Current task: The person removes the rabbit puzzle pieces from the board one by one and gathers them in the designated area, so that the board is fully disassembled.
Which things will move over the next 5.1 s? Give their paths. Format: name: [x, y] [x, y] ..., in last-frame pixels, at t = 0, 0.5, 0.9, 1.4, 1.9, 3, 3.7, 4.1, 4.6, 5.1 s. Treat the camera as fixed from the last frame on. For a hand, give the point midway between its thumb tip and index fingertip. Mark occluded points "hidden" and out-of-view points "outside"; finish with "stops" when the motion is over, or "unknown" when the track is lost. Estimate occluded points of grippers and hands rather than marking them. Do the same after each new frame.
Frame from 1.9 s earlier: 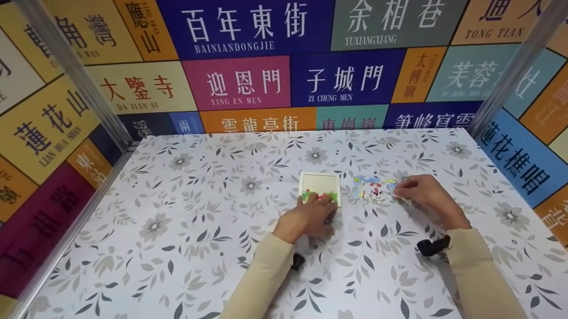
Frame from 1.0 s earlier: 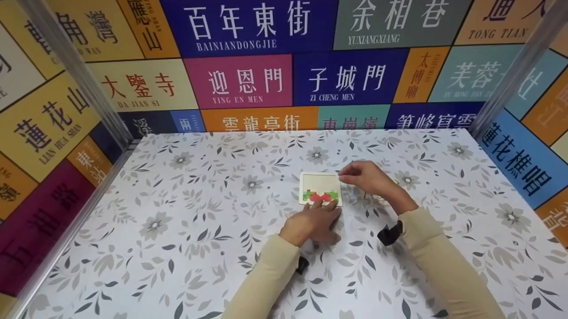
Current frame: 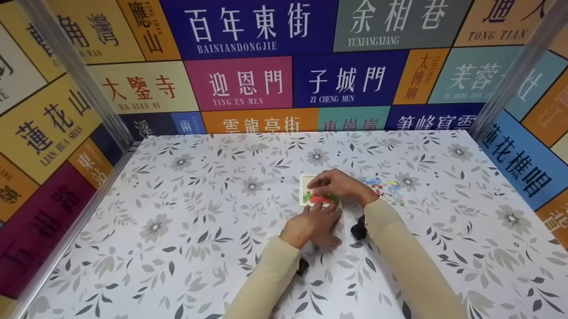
green puzzle piece with red edge: [308, 198] [307, 198] [308, 197] [310, 195] [324, 188] [364, 208] stops
right hand: [318, 186] [317, 187] [317, 186] [318, 185] [333, 179] [370, 198] [365, 194] [349, 191] [329, 183] [329, 191]

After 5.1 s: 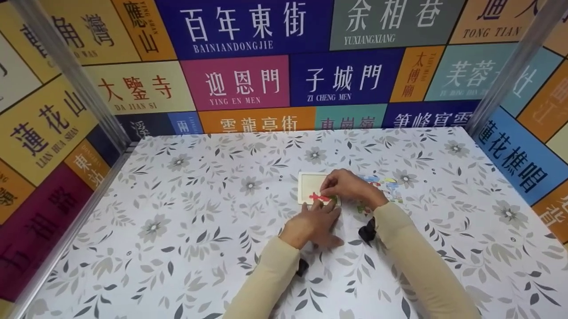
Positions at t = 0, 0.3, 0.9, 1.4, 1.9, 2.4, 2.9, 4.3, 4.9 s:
red and white puzzle piece: [319, 198] [319, 197] [325, 189] [362, 191] [379, 209] stops
right hand: [327, 189] [326, 188] [333, 183] [369, 181] [386, 199] [386, 200] [370, 187] [337, 188] [337, 190]

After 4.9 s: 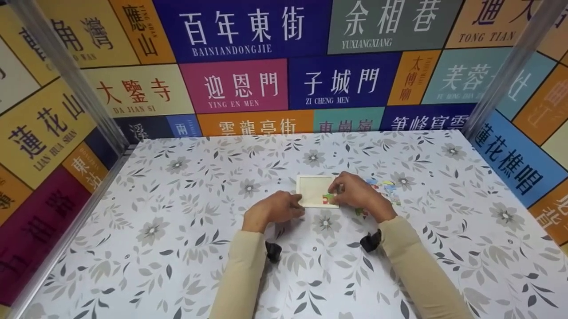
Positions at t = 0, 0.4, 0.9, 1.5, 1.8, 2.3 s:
green puzzle piece with orange spot: [329, 198] [330, 197] [330, 197] [360, 196] [385, 198] [397, 212]
right hand: [335, 193] [334, 193] [335, 191] [366, 187] [392, 192] [403, 203]

